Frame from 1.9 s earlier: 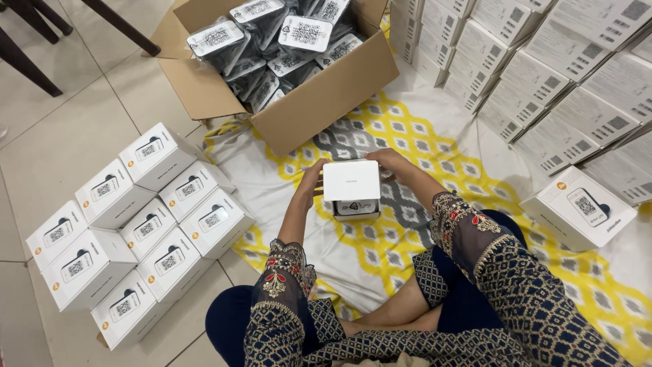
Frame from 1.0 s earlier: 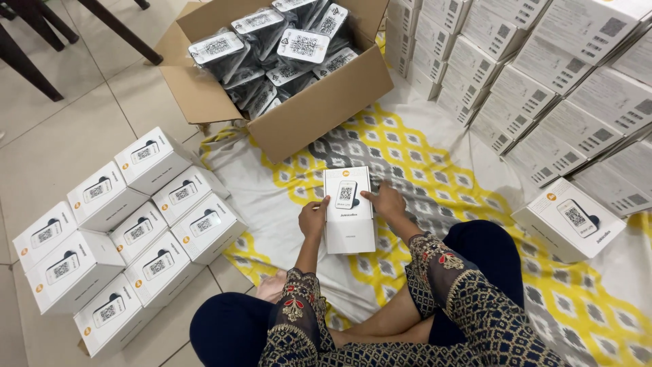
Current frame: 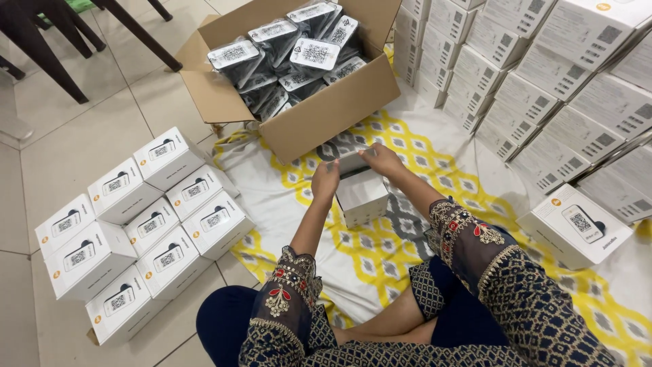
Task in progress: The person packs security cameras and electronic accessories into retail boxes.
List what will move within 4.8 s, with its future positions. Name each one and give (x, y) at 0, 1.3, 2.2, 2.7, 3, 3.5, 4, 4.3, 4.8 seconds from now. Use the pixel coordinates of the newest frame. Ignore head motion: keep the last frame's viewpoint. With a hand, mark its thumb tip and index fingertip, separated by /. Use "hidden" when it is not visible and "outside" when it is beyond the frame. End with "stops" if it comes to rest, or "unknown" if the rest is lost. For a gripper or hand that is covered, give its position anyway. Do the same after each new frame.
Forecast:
white retail box: (361, 192) (358, 189) (351, 188) (349, 194) (321, 187) (201, 187) (133, 217) (132, 223) (126, 219)
left hand: (338, 159)/(331, 165) (337, 192)/(332, 174) (332, 179)/(329, 189) (319, 175)/(343, 183) (304, 169)/(322, 175) (206, 195)/(208, 202) (151, 224)/(152, 246) (162, 225)/(159, 240) (175, 223)/(174, 231)
right hand: (358, 154)/(367, 152) (377, 185)/(364, 160) (356, 179)/(370, 169) (358, 168)/(366, 173) (334, 160)/(337, 160) (228, 175)/(247, 165) (159, 219)/(181, 197) (178, 224)/(180, 212) (191, 225)/(189, 207)

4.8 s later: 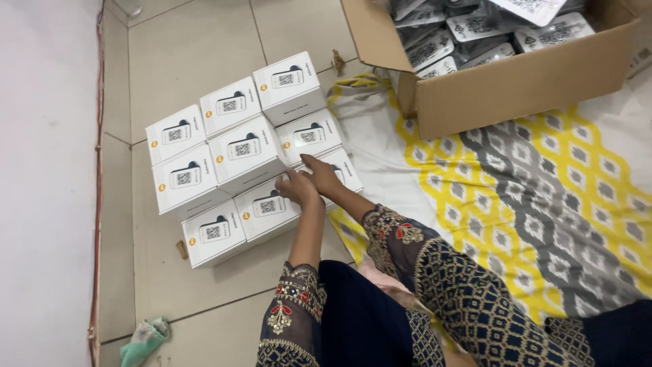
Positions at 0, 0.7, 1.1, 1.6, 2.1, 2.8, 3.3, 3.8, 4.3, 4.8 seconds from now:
white retail box: outside outside outside outside outside outside outside outside (537, 232) (501, 226)
plastic-wrapped device with QR code label: (530, 6) (530, 6) outside outside (537, 83) (554, 175) stops
left hand: (290, 170)/(284, 177) (452, 61)/(450, 51) (457, 53)/(432, 42) (473, 48)/(461, 28) (467, 77)/(469, 51) outside outside outside (493, 197)/(497, 184) (453, 209)/(455, 204)
right hand: (300, 174)/(301, 154) (455, 74)/(453, 67) (481, 35)/outside (483, 42)/outside (509, 122)/(559, 85) (650, 209)/outside outside outside (510, 265)/(566, 245) (482, 263)/(509, 193)

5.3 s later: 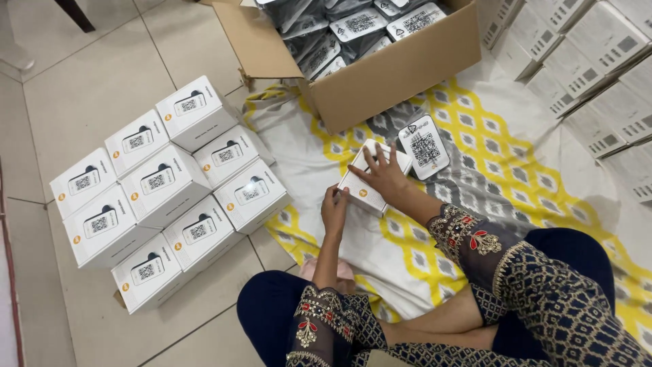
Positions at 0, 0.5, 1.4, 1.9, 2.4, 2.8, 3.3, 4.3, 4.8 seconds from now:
white retail box: (374, 176) (379, 172) (378, 173) (378, 177) (380, 179) (379, 183) (396, 188) (370, 197) (368, 197)
left hand: (346, 188)/(341, 185) (352, 191)/(347, 186) (362, 198)/(349, 181) (360, 198)/(349, 179) (346, 191)/(346, 179) (353, 192)/(343, 180) (404, 216)/(373, 173) (377, 221)/(349, 186) (377, 221)/(348, 186)
right hand: (378, 189)/(345, 168) (365, 202)/(359, 162) (366, 198)/(362, 163) (371, 203)/(370, 143) (406, 199)/(384, 145) (414, 186)/(369, 151) (384, 196)/(397, 151) (392, 207)/(366, 174) (396, 205)/(372, 181)

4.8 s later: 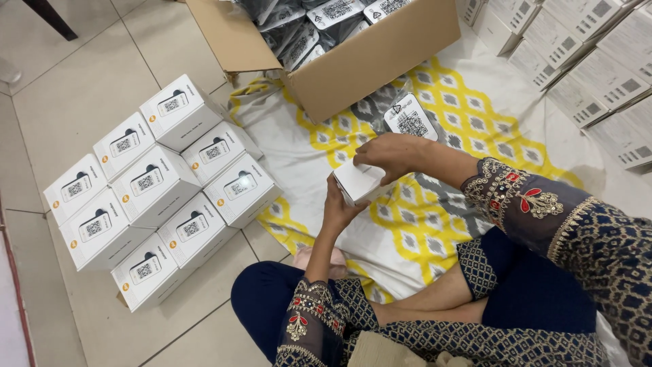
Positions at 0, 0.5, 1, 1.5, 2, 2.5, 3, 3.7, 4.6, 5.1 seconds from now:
white retail box: (360, 180) (360, 178) (366, 171) (367, 166) (366, 165) (367, 169) (364, 169) (363, 165) stops
left hand: (370, 203)/(340, 171) (370, 201)/(338, 167) (370, 197)/(332, 161) (361, 169)/(332, 150) (355, 192)/(338, 157) (354, 194)/(343, 157) (346, 188)/(331, 155) (347, 183)/(333, 155) (347, 179)/(345, 150) (348, 179)/(344, 152)
right hand: (386, 185)/(361, 163) (382, 179)/(380, 172) (361, 146)/(357, 141) (358, 121)/(353, 111) (363, 86)/(351, 70) (381, 142)/(366, 116) (368, 161)/(358, 151) (377, 159)/(369, 138) (370, 154)/(360, 148) (370, 157)/(354, 147)

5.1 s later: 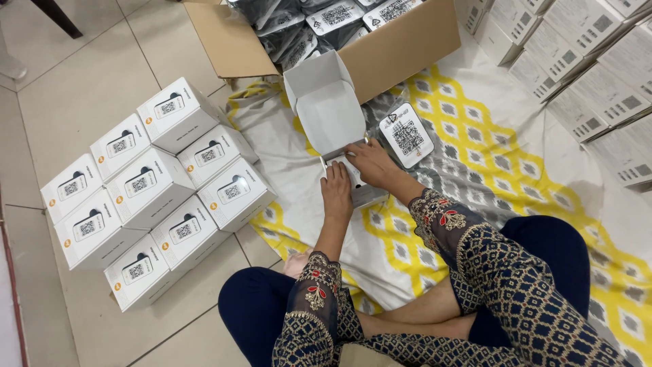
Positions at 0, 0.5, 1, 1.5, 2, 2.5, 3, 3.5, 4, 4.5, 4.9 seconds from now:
plastic-wrapped device with QR code label: (405, 136) (405, 136) (405, 136) (405, 136) (405, 136) (405, 136) (409, 136) (428, 146) (400, 181) (350, 184) (340, 188)
left hand: (342, 189)/(338, 162) (341, 189)/(337, 157) (341, 187)/(343, 155) (339, 182)/(329, 154) (336, 185)/(322, 158) (335, 187)/(325, 160) (396, 142)/(380, 118) (409, 132)/(393, 122) (378, 154)/(372, 151) (350, 157)/(338, 152) (333, 161)/(328, 168)
right hand: (364, 168)/(348, 158) (361, 159)/(345, 155) (360, 160)/(350, 157) (370, 180)/(371, 149) (377, 164)/(372, 147) (379, 168)/(370, 144) (400, 154)/(416, 153) (432, 142)/(412, 154) (378, 151)/(379, 142) (343, 148)/(349, 125) (348, 165)/(355, 146)

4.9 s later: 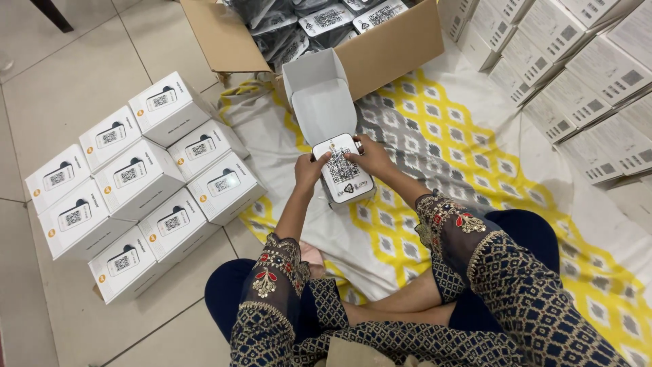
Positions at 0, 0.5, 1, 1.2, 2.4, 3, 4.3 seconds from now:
white retail box: (341, 171) (344, 166) (342, 163) (344, 163) (343, 156) (345, 165) (338, 124)
plastic-wrapped device with QR code label: (342, 169) (347, 167) (343, 166) (344, 168) (349, 182) hidden hidden
left hand: (331, 154)/(326, 161) (336, 155)/(317, 154) (331, 153)/(315, 153) (332, 154)/(315, 154) (301, 131)/(306, 124) (333, 160)/(313, 150) (324, 131)/(308, 116)
right hand: (345, 157)/(352, 139) (353, 157)/(359, 136) (351, 156)/(357, 137) (351, 157)/(357, 137) (372, 110)/(359, 115) (354, 156)/(368, 141) (359, 123)/(364, 107)

